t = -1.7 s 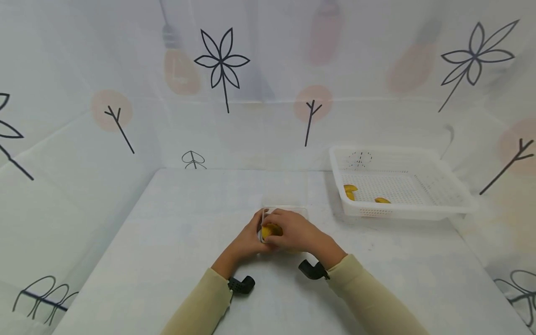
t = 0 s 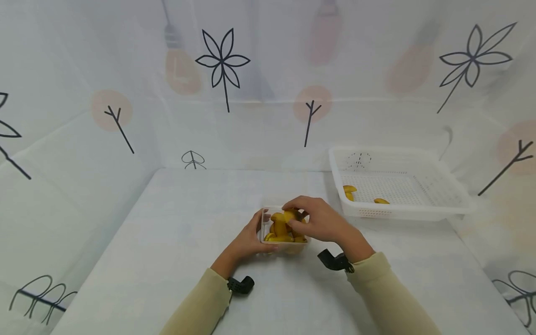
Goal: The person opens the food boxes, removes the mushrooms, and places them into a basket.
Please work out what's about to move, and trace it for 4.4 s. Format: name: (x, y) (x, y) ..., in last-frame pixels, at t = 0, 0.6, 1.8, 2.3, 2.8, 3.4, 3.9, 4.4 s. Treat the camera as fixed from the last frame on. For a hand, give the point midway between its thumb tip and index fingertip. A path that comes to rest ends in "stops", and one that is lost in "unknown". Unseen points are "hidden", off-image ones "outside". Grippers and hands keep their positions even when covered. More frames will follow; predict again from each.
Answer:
small yellow mushroom: (290, 217) (311, 199) (351, 181) (359, 182) (365, 184) (366, 188) (357, 198) (357, 198)
right hand: (294, 217) (319, 200) (359, 180) (366, 181) (369, 184) (371, 188) (369, 189) (360, 189)

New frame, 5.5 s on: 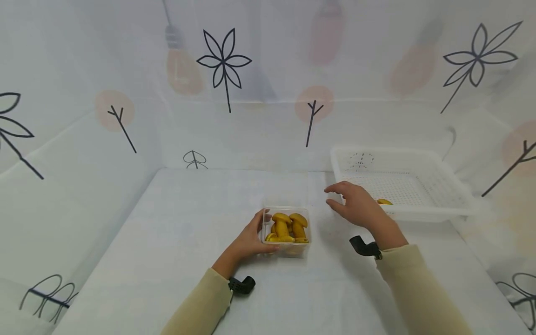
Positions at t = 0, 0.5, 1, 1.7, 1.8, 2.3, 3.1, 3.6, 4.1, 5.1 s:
yellow mushroom: (298, 225) (298, 225) (298, 225) (297, 226) (297, 226) (297, 226) (297, 225) (298, 222) (303, 217) (331, 197)
right hand: (335, 198) (319, 208) (306, 217) (299, 223) (299, 223) (299, 223) (298, 219) (300, 214) (309, 203) (343, 183)

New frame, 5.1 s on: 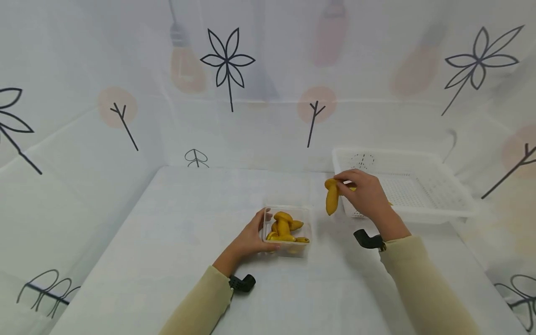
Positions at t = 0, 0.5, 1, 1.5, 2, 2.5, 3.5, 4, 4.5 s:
yellow mushroom: (332, 196) (352, 186) (366, 184) (373, 183) (379, 185) (372, 190) stops
right hand: (344, 183) (367, 174) (386, 169) (396, 171) (404, 175) (402, 178) (369, 181) (352, 184) (332, 190)

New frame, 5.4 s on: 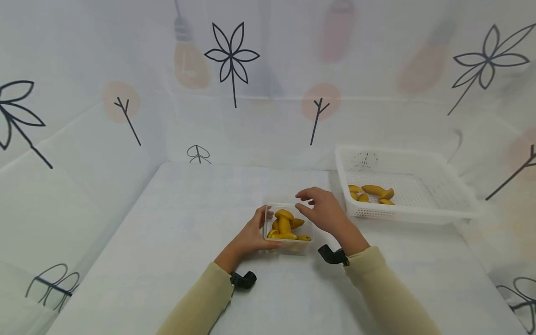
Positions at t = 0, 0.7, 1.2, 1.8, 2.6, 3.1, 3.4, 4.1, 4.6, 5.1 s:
yellow mushroom: (284, 222) (284, 222) (283, 222) (284, 222) (286, 221) (290, 216) (295, 212) (314, 198) (332, 189) (350, 183)
right hand: (304, 202) (291, 213) (287, 217) (286, 219) (291, 217) (296, 207) (303, 202) (325, 189) (346, 179) (366, 172)

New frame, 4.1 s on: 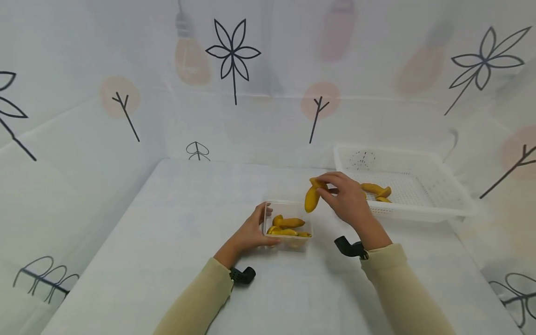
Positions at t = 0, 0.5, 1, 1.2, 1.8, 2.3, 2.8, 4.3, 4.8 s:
yellow mushroom: (313, 195) (331, 187) (349, 181) (355, 181) (371, 182) (387, 186) (398, 190) hidden (418, 202)
right hand: (324, 186) (345, 177) (365, 170) (372, 170) (390, 170) (404, 175) (415, 179) (408, 186) (376, 187)

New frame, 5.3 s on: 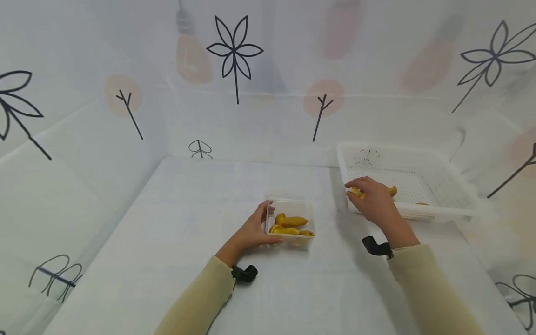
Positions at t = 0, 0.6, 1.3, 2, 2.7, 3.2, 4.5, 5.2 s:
yellow mushroom: (285, 230) (285, 230) (285, 230) (285, 230) (283, 231) (283, 230) (308, 203) (333, 190)
right hand: (355, 191) (330, 198) (307, 214) (296, 225) (293, 231) (293, 231) (326, 199) (354, 187)

